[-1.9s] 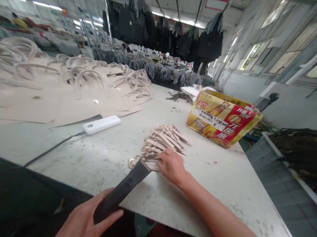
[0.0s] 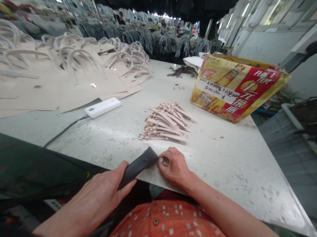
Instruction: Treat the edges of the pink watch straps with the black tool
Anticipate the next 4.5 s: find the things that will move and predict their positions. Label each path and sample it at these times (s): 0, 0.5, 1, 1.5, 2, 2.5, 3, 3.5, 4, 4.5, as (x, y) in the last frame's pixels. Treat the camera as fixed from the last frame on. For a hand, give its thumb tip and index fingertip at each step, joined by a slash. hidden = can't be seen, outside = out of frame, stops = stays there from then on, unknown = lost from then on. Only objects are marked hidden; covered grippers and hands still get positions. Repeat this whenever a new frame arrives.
black handheld trimmer tool: (137, 167) (139, 161) (139, 161) (139, 161) (134, 151) (130, 168) (132, 165) (134, 165) (132, 166) (126, 172)
pink strap with buckle: (162, 161) (161, 159) (160, 158) (160, 159) (156, 155) (161, 162) (159, 163) (160, 163) (165, 164) (166, 164)
right hand: (158, 164)/(157, 162) (159, 163)/(160, 162) (159, 163)/(160, 161) (159, 163)/(158, 161) (163, 159)/(158, 157) (160, 164)/(161, 169) (157, 166)/(155, 166) (153, 164)/(153, 168) (157, 157)/(156, 162) (158, 155)/(156, 159)

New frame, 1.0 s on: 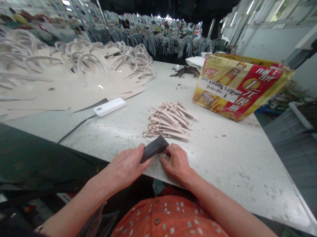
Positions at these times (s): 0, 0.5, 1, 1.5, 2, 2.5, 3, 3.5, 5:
black handheld trimmer tool: (142, 157) (142, 157) (138, 148) (134, 163) (136, 161) (137, 161) (136, 162) (130, 167) (133, 158)
pink strap with buckle: (162, 155) (163, 156) (158, 152) (163, 159) (162, 160) (162, 160) (167, 161) stops
right hand: (161, 160)/(162, 158) (161, 160)/(161, 158) (166, 156)/(161, 154) (163, 161)/(163, 166) (160, 163)/(157, 163) (155, 161)/(156, 164) (159, 154)/(158, 159) (160, 152)/(158, 156) (166, 164)/(166, 158)

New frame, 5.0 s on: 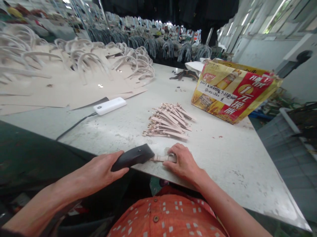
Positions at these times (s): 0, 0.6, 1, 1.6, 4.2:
black handheld trimmer tool: (133, 157) (134, 157) (127, 163) (130, 161) (127, 163)
pink strap with buckle: (167, 159) (166, 158) (165, 159) (167, 162) (221, 131)
left hand: (128, 167)/(123, 169) (130, 168)/(124, 169) (125, 175)/(119, 173) (127, 173)/(121, 171) (122, 175)/(120, 173)
right hand: (165, 164)/(165, 158) (161, 162)/(159, 160) (158, 163)/(159, 162) (167, 164)/(164, 169) (175, 137)/(169, 137)

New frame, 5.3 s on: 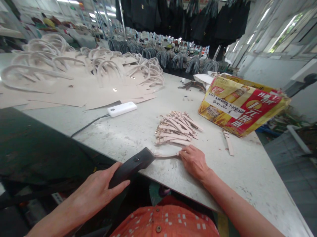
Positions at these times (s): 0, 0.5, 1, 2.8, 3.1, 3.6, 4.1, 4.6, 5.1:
black handheld trimmer tool: (132, 167) (137, 172) hidden hidden (129, 172) (129, 174) (130, 173) (142, 169) (139, 167)
pink strap with buckle: (167, 157) (173, 165) (170, 165) (174, 164) (174, 163) (174, 163) (174, 163) (171, 162) (171, 164)
left hand: (129, 178)/(125, 177) (133, 186)/(128, 183) unknown
right hand: (181, 153)/(179, 158) (179, 168)/(174, 168) (171, 169)/(169, 170) (159, 164)/(158, 166) (160, 165)/(159, 167) (160, 165)/(160, 168) (156, 166)/(158, 168) (169, 169)/(155, 157) (172, 168)/(165, 160)

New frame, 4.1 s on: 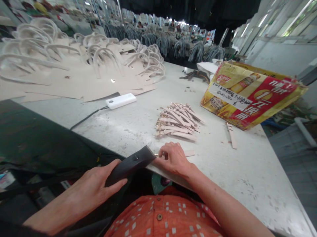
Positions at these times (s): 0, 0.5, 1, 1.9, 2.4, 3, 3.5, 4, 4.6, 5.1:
black handheld trimmer tool: (131, 165) (142, 161) (140, 159) (141, 157) (142, 154) (146, 162) (139, 155) (141, 155) (146, 156) (149, 156)
pink strap with buckle: (175, 155) (172, 155) (172, 157) (171, 157) (173, 156) (175, 163) (174, 162) (171, 162) (173, 163) (175, 163)
left hand: (126, 178)/(123, 174) (133, 172)/(133, 163) (130, 169)/(131, 162) (133, 167)/(132, 160) (137, 164)/(131, 164) (137, 175)/(135, 172) (132, 166)/(125, 165) (135, 168)/(129, 168) unknown
right hand: (157, 159)/(158, 160) (169, 161)/(156, 149) (172, 160)/(166, 153) (167, 158)/(166, 159) (171, 158)/(170, 157) (171, 164)/(170, 168) (170, 163)/(161, 162) (169, 166)/(155, 159) (172, 167)/(171, 162) (173, 167)/(174, 160)

